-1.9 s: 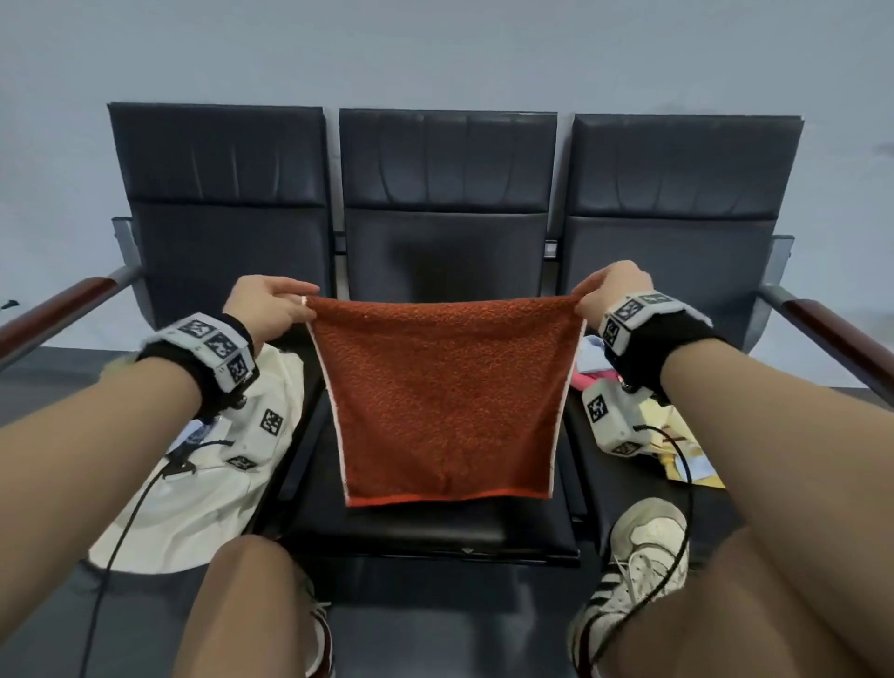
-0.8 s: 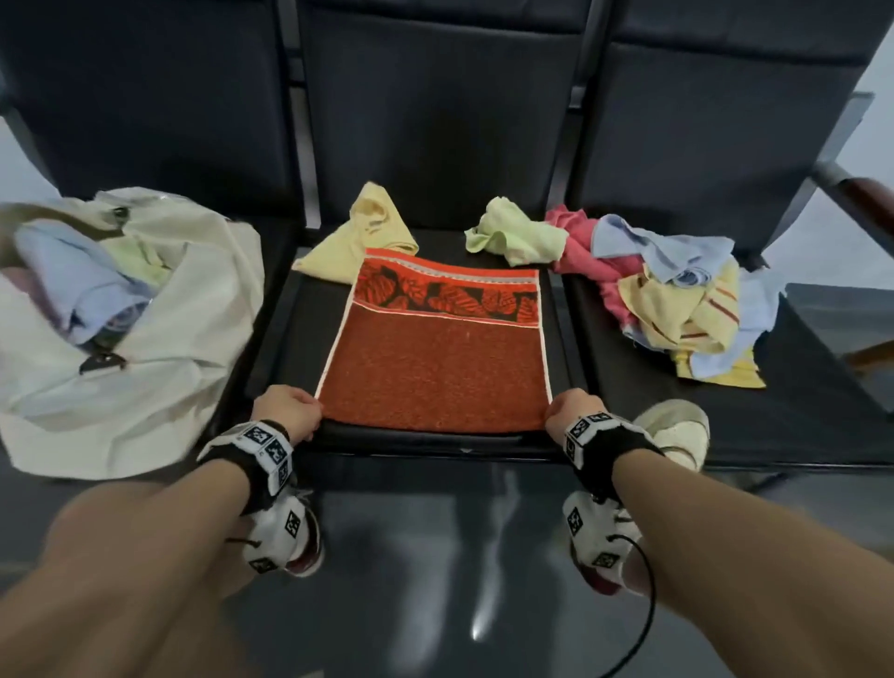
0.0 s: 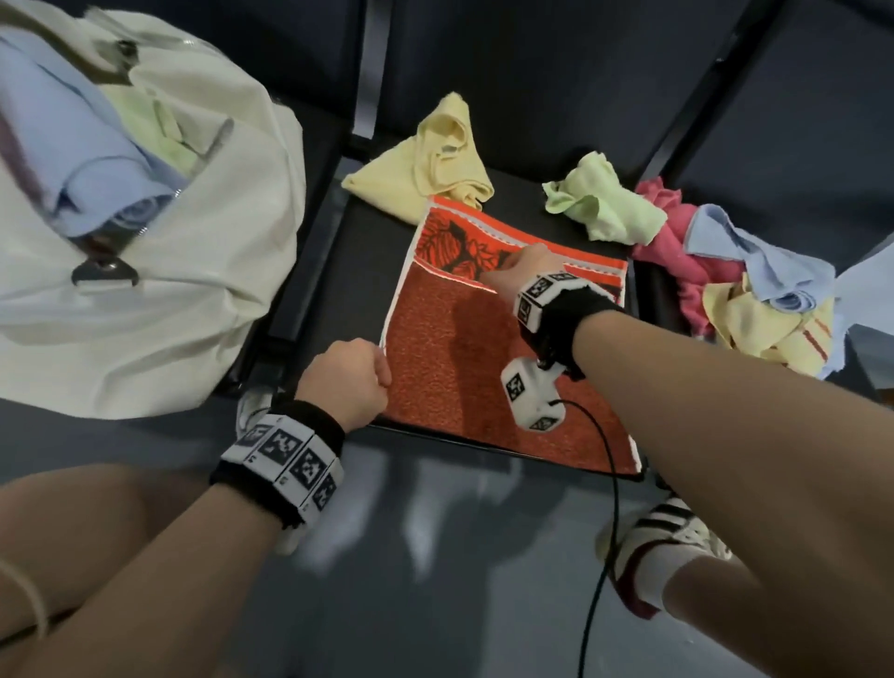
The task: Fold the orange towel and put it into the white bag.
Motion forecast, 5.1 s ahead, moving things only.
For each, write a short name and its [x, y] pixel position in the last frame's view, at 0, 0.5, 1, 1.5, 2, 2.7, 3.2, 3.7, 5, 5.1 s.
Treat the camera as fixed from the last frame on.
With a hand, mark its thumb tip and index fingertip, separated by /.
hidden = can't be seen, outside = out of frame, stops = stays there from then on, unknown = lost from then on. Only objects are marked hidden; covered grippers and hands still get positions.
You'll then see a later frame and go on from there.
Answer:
orange towel: [489, 343] [489, 353] [517, 347] [545, 306] [570, 324] [580, 343] [571, 341] [568, 338] stops
left hand: [379, 388]/[388, 390] [398, 380]/[402, 379] [434, 360]/[423, 359] [573, 393]/[570, 381] [642, 426]/[641, 408] [559, 443]/[556, 427] [537, 433]/[543, 422] [516, 426]/[534, 420] [520, 437]/[527, 432] [518, 445]/[530, 426]
right hand: [486, 274]/[505, 284] [408, 221]/[436, 242] [441, 221]/[462, 213] [556, 202]/[572, 213] [631, 273]/[635, 272] [604, 413]/[603, 410] [564, 454]/[570, 419] [587, 440]/[565, 423] [575, 462]/[570, 455] [576, 455]/[569, 447]

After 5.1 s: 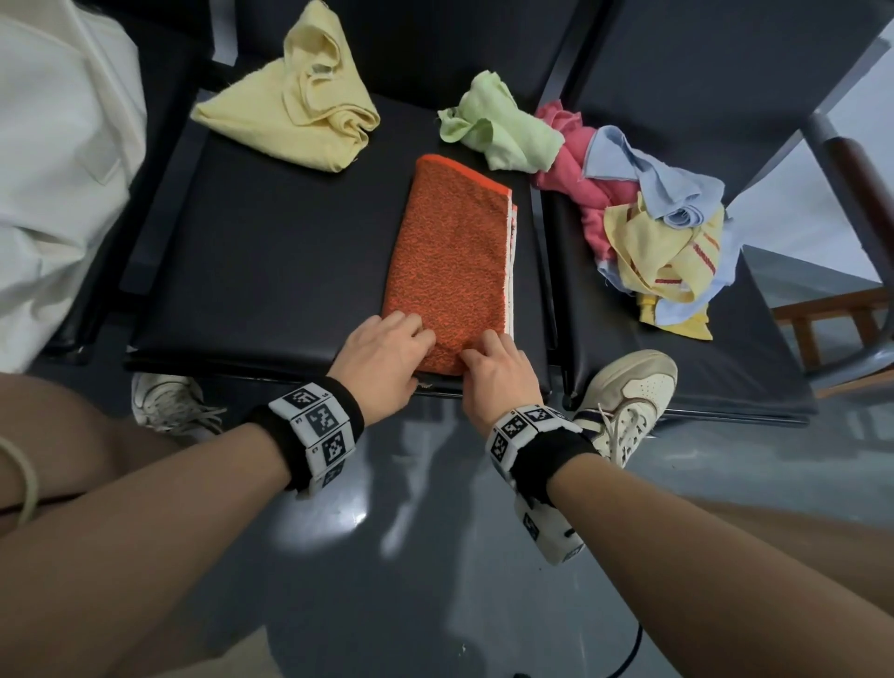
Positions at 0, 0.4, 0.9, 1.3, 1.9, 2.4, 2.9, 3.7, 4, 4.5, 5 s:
orange towel: [450, 266] [452, 272] [432, 278] [430, 275] [429, 273] [419, 275] [430, 277] [419, 285] [424, 283] [416, 288] [418, 291]
left hand: [412, 380]/[422, 360] [409, 357]/[418, 351] [420, 354]/[422, 346] [404, 338]/[409, 346] [393, 355]/[408, 340] [393, 341]/[402, 330] [398, 367]/[397, 356] [405, 338]/[402, 339] [409, 356]/[400, 335] [404, 343]/[401, 338] [399, 356]/[399, 320]
right hand: [473, 384]/[466, 378] [471, 367]/[459, 350] [466, 397]/[461, 383] [454, 410]/[449, 388] [443, 364]/[434, 351] [432, 379]/[433, 350] [439, 358]/[423, 343] [439, 373]/[436, 350] [436, 363]/[432, 342] [433, 367]/[438, 343] [423, 340]/[423, 328]

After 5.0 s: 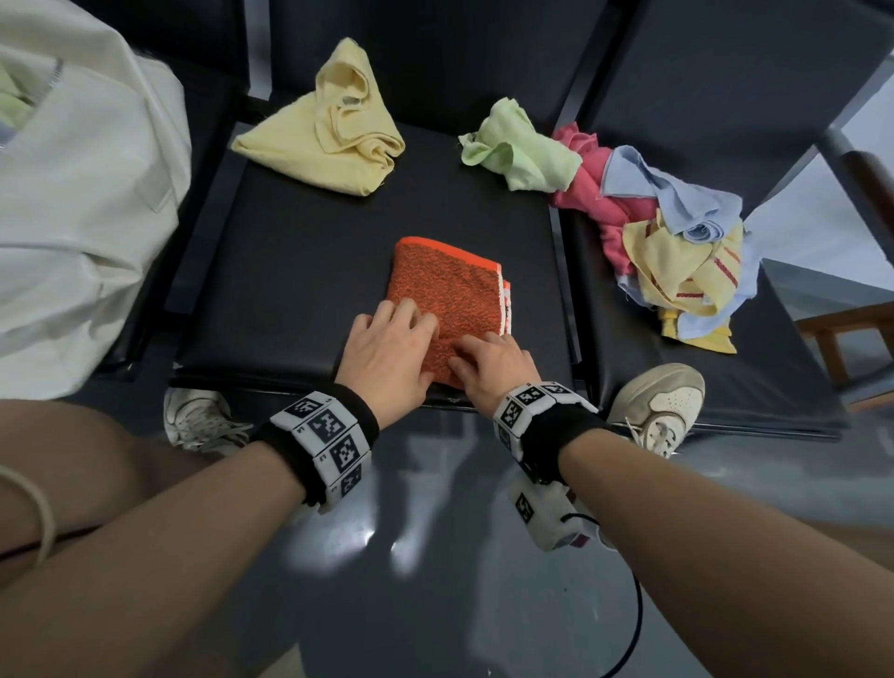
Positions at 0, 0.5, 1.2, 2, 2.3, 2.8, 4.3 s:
orange towel: [447, 308] [443, 310] [448, 319] [452, 330] [447, 332] [448, 336] [459, 331]
left hand: [429, 370]/[429, 336] [424, 350]/[424, 330] [428, 364]/[435, 331] [424, 361]/[424, 322] [428, 342]/[421, 316] [427, 362]/[414, 317] [423, 361]/[444, 299]
right hand: [452, 355]/[451, 343] [449, 384]/[464, 351] [456, 375]/[463, 348] [463, 350]/[474, 345] [469, 357]/[483, 354] [475, 343]/[481, 341] [484, 326]/[490, 305]

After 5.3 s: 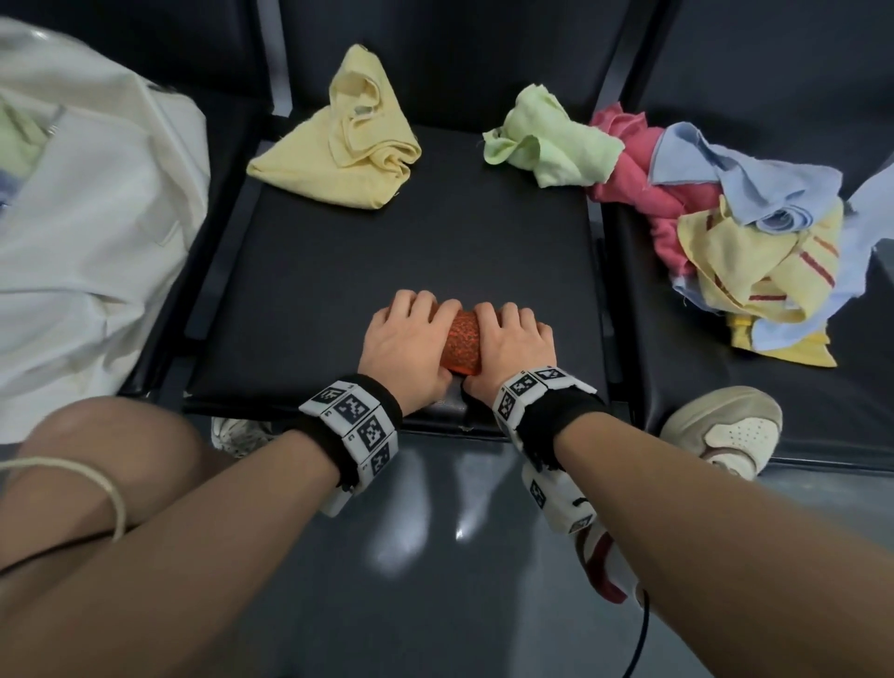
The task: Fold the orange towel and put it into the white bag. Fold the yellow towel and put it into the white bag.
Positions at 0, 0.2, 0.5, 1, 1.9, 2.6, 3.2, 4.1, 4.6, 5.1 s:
orange towel: [462, 341] [459, 356] [450, 358] [382, 183] outside outside outside outside stops
left hand: [441, 371]/[449, 309] [438, 387]/[448, 322] [439, 383]/[437, 309] [366, 249]/[349, 92] outside outside outside outside [319, 217]/[305, 149] [353, 262]/[330, 220]
right hand: [466, 377]/[479, 313] [472, 386]/[478, 323] [471, 380]/[467, 312] [401, 199]/[379, 89] outside outside [41, 177]/[23, 184] [91, 105]/[69, 77] [394, 199]/[392, 162] [379, 259]/[377, 201]

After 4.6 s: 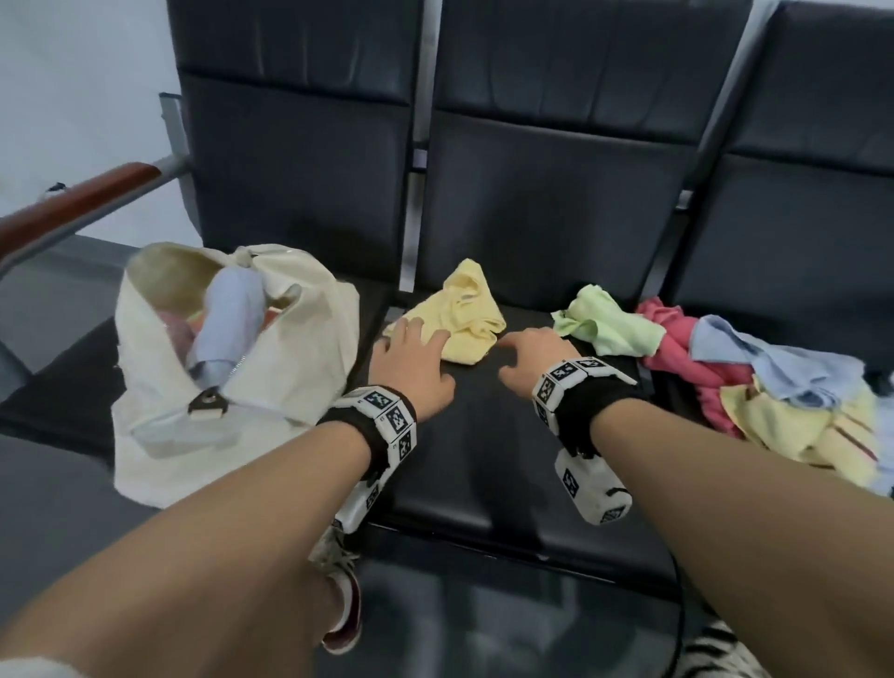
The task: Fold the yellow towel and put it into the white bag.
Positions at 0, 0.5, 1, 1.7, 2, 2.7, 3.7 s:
plain yellow towel: [454, 316] [454, 316] [442, 317] [491, 375] [547, 423] [561, 517] [536, 496]
left hand: [449, 375]/[443, 331] [455, 403]/[439, 370] [443, 394]/[424, 367] [474, 416]/[424, 357] [540, 430]/[458, 345] [605, 399]/[504, 319] [435, 259]/[446, 293]
right hand: [502, 368]/[499, 342] [471, 401]/[472, 359] [451, 369]/[453, 356] [506, 312]/[512, 313] [563, 292]/[570, 298] [587, 267]/[621, 283] [681, 238]/[717, 272]

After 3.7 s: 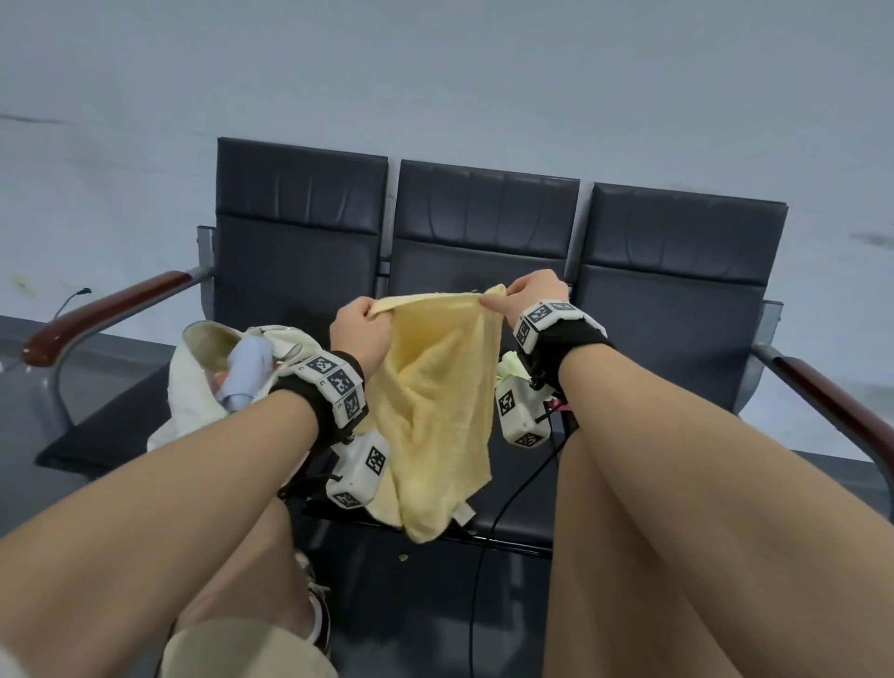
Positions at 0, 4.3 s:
plain yellow towel: [430, 405] [464, 406]
left hand: [384, 304]/[389, 319] [386, 417]/[386, 399]
right hand: [486, 294]/[500, 306] [495, 271]/[483, 302]

